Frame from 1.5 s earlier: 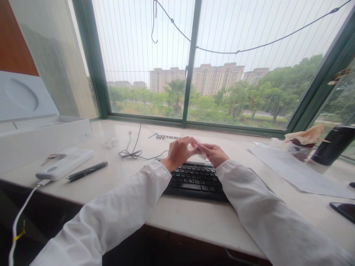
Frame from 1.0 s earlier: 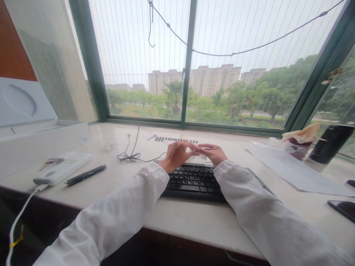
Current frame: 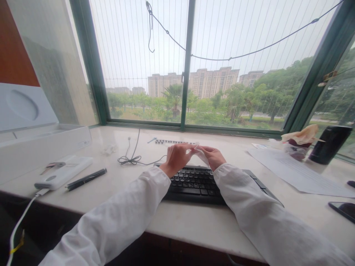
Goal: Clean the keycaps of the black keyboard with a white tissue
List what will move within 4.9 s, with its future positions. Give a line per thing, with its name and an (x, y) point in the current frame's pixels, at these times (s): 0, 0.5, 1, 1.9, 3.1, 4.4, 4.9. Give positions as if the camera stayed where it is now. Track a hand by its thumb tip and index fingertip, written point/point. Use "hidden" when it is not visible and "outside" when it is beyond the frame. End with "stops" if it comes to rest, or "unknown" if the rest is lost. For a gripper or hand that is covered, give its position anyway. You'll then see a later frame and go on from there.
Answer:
white tissue: (201, 154) (200, 157) (201, 157) (201, 157) (189, 160) stops
black keycap: (196, 149) (195, 149) (195, 150) (195, 153) (177, 161) (169, 169) (169, 169)
left hand: (196, 150)/(196, 148) (198, 152)/(194, 150) (196, 153)/(194, 151) (194, 155)/(197, 153) (178, 163)/(178, 161) (168, 172)/(168, 167) (169, 175)/(167, 167)
right hand: (197, 146)/(195, 147) (197, 147)/(195, 147) (196, 149)/(197, 148) (201, 149)/(202, 145) (187, 161)/(185, 160) (176, 171)/(173, 171) (171, 174)/(173, 179)

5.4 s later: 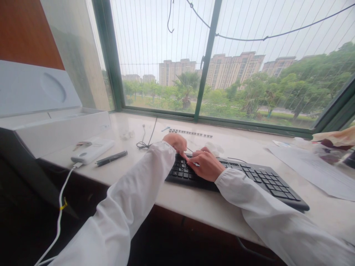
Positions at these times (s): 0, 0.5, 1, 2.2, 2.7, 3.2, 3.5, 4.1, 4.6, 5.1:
white tissue: (214, 149) (214, 149) (214, 149) (226, 147) (233, 143) (237, 143) (235, 146) (217, 147) (216, 152) (220, 153)
black keycap: hidden hidden hidden hidden hidden (190, 128) (214, 137) hidden hidden hidden
left hand: (183, 161)/(181, 154) (183, 163)/(180, 154) (183, 152)/(182, 147) (175, 137)/(172, 133) (177, 132)/(176, 130) (190, 130)/(189, 128) (213, 140)/(212, 136) (205, 141)/(205, 139) (206, 144)/(208, 142) (206, 145)/(207, 143)
right hand: (188, 161)/(190, 167) (188, 162)/(191, 169) (203, 146)/(202, 152) (218, 146)/(219, 148) (217, 144)/(216, 145) (217, 141)/(216, 143) (223, 137)/(218, 142) (209, 140)/(206, 141) (208, 142)/(208, 142) (208, 142)/(204, 146)

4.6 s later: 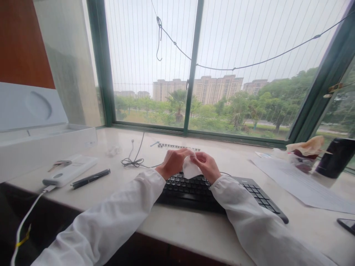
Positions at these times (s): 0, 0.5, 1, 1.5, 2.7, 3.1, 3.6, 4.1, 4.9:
white tissue: (191, 168) (194, 168) (194, 170) (195, 165) (196, 164) (196, 164) (198, 163) (197, 163) hidden
right hand: (191, 156)/(192, 157) (192, 157)/(190, 161) (191, 159)/(191, 166) (195, 154)/(193, 160) (194, 153)/(189, 159) (194, 154)/(192, 155) stops

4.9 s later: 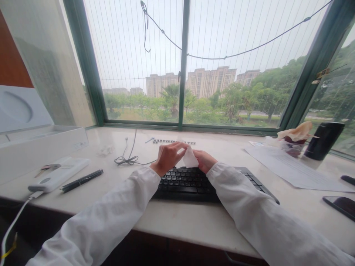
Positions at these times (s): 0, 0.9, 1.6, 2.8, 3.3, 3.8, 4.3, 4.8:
white tissue: hidden (190, 157) (185, 161) (183, 164) (188, 164) stops

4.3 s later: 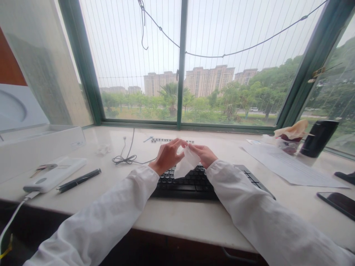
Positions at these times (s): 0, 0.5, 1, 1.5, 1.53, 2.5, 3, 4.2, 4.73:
white tissue: (187, 161) (188, 160) (198, 154) (194, 151) (196, 157) stops
black keycap: hidden hidden (187, 147) (186, 147) (185, 147) (160, 167) stops
left hand: (186, 149)/(187, 147) (185, 150)/(186, 148) (187, 149)/(186, 147) (185, 149)/(185, 147) (185, 149)/(185, 147) (162, 166)/(161, 166) (161, 168)/(160, 167) stops
right hand: (188, 144)/(184, 147) (188, 144)/(187, 149) (202, 138)/(203, 142) (194, 142)/(195, 136) (193, 143)/(194, 137) (184, 154)/(182, 152) (171, 167)/(169, 168) (170, 167)/(168, 168) (169, 169)/(166, 171)

